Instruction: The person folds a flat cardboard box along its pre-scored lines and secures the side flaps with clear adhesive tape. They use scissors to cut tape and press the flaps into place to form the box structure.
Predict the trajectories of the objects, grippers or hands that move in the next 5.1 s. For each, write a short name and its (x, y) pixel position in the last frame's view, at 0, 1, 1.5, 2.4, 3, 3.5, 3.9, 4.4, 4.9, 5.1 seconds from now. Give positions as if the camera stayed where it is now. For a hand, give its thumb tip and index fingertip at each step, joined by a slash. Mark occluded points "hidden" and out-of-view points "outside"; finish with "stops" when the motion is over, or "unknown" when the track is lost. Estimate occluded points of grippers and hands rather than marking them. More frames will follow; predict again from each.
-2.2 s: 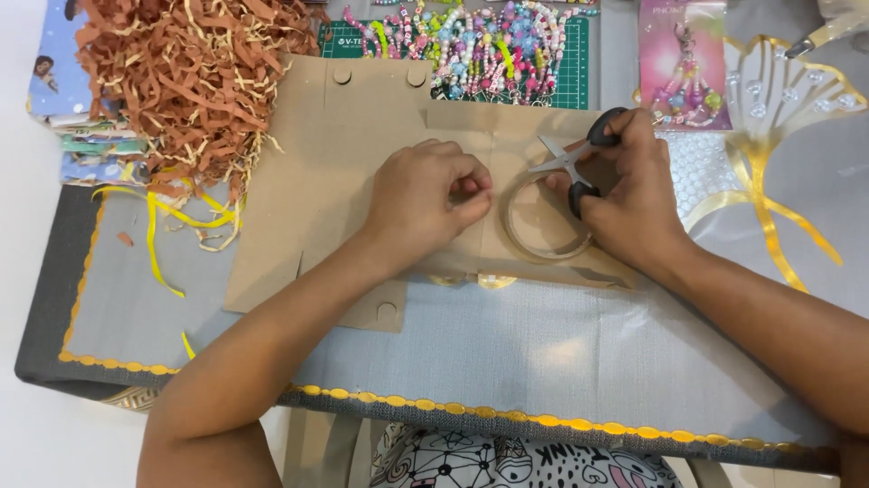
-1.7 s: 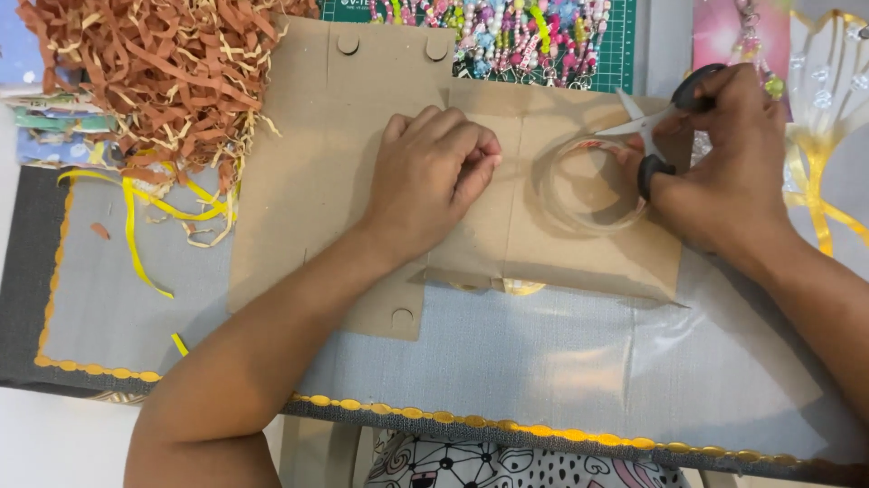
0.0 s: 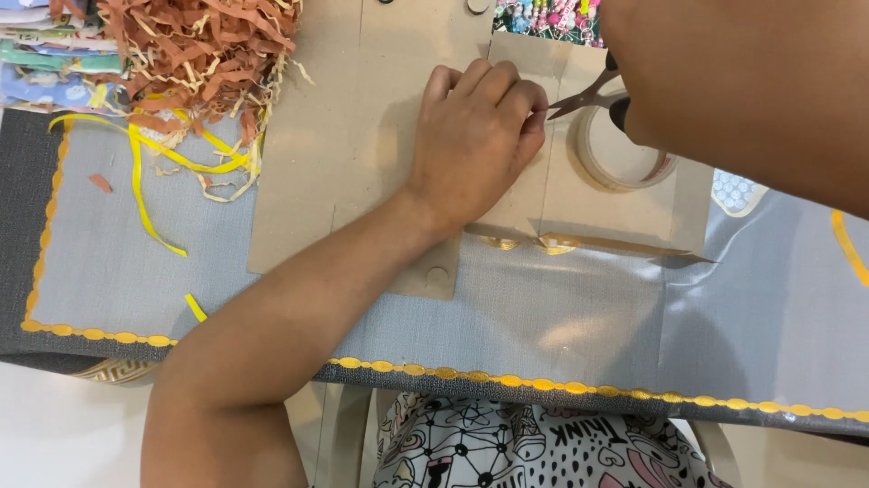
black-handled scissors: (595, 95) (582, 102) (586, 128) (632, 200) outside outside outside outside stops
roll of clear tape: (623, 142) (623, 142) (623, 142) (623, 142) outside outside outside outside hidden hidden
small piece of clear tape: hidden hidden hidden (596, 119) (580, 101) (575, 61) (597, 86) (653, 125) (655, 96) (672, 106)
left hand: (536, 105)/(532, 111) (536, 111)/(531, 110) (502, 125)/(571, 74) (493, 141)/(569, 62) (503, 160)/(553, 57) (529, 117)/(572, 51) (555, 121)/(596, 89) (597, 165)/(643, 126) (585, 157)/(639, 96) (584, 157)/(592, 40)
right hand: (792, 57)/(790, 59) (678, 48)/(670, 85) (657, 78)/(675, 81) (664, 210)/(655, 152) outside unknown

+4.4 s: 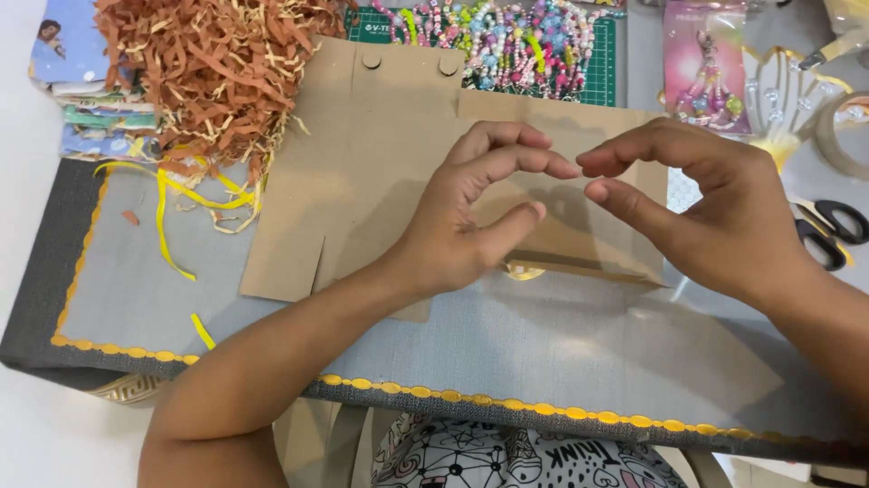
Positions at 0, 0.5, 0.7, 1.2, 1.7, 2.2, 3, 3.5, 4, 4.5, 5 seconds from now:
small piece of clear tape: (577, 171) (587, 145) (607, 153) (503, 257) (503, 243) (510, 219) (507, 219) (503, 211) hidden hidden hidden
left hand: (536, 204)/(568, 172) (528, 197)/(564, 147) (526, 198)/(522, 102) (483, 260)/(476, 262) (477, 247)/(491, 250) (479, 249)/(485, 253) (495, 258)/(491, 260) (493, 256)/(491, 261) (493, 257)/(495, 256) (496, 258)/(485, 264) (493, 258)/(488, 260)
right hand: (593, 187)/(595, 172) (592, 139)/(609, 146) (609, 147)/(629, 151) (510, 267)/(524, 241) (513, 252)/(530, 207) (514, 248)/(536, 205) (512, 252)/(537, 205) (518, 251)/(530, 213) (527, 240)/(523, 242) (511, 247)/(508, 249) (510, 247)/(507, 248)

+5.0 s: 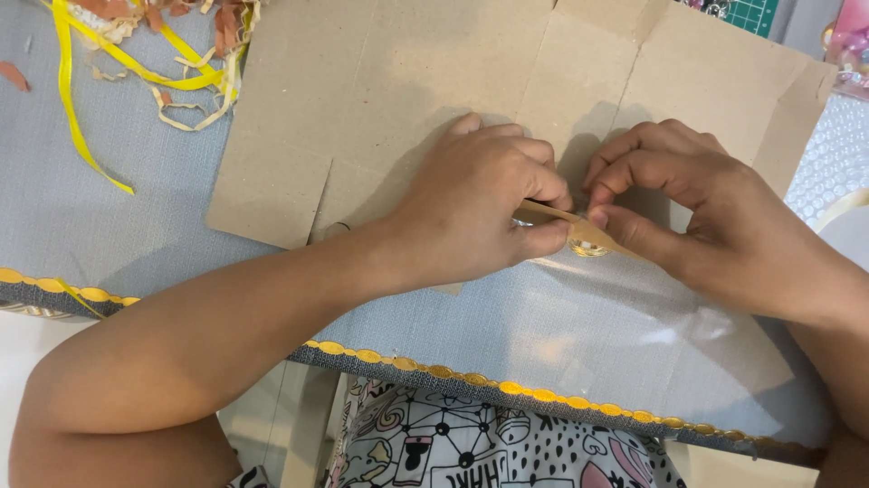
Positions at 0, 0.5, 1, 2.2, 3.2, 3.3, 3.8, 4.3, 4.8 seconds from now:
flat brown cardboard box: (505, 102) (504, 101) (506, 99) (531, 83) (542, 88) stops
left hand: (567, 229)/(555, 228) (568, 228)/(551, 232) (577, 235)/(561, 230) (597, 230)/(591, 222) (596, 223)/(587, 199) (598, 223)/(587, 198) (601, 229)/(583, 179) (601, 222)/(586, 214) (592, 230)/(587, 217)
right hand: (597, 220)/(592, 221) (588, 224)/(589, 218) (588, 221)/(603, 206) (615, 206)/(621, 221) (607, 229)/(626, 232) (607, 229)/(622, 231) (623, 233)/(624, 199) (598, 231)/(604, 229) (633, 229)/(642, 226)

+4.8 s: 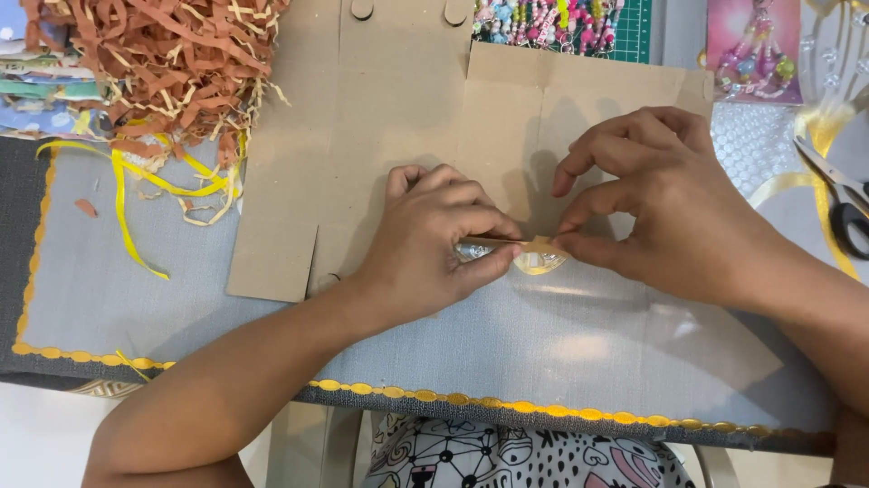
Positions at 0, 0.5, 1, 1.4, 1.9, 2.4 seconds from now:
flat brown cardboard box: (452, 155) (450, 157) (453, 160) (455, 161) (478, 171) (508, 172)
left hand: (521, 252)/(517, 243) (521, 251)/(509, 248) (519, 264)/(512, 249) (518, 264)/(500, 265) (525, 260)/(510, 247) (546, 306)/(555, 264)
right hand: (556, 246)/(565, 243) (546, 261)/(548, 246) (528, 273)/(531, 252) (521, 268)/(526, 264) (718, 207)/(726, 171) (827, 163)/(846, 144)

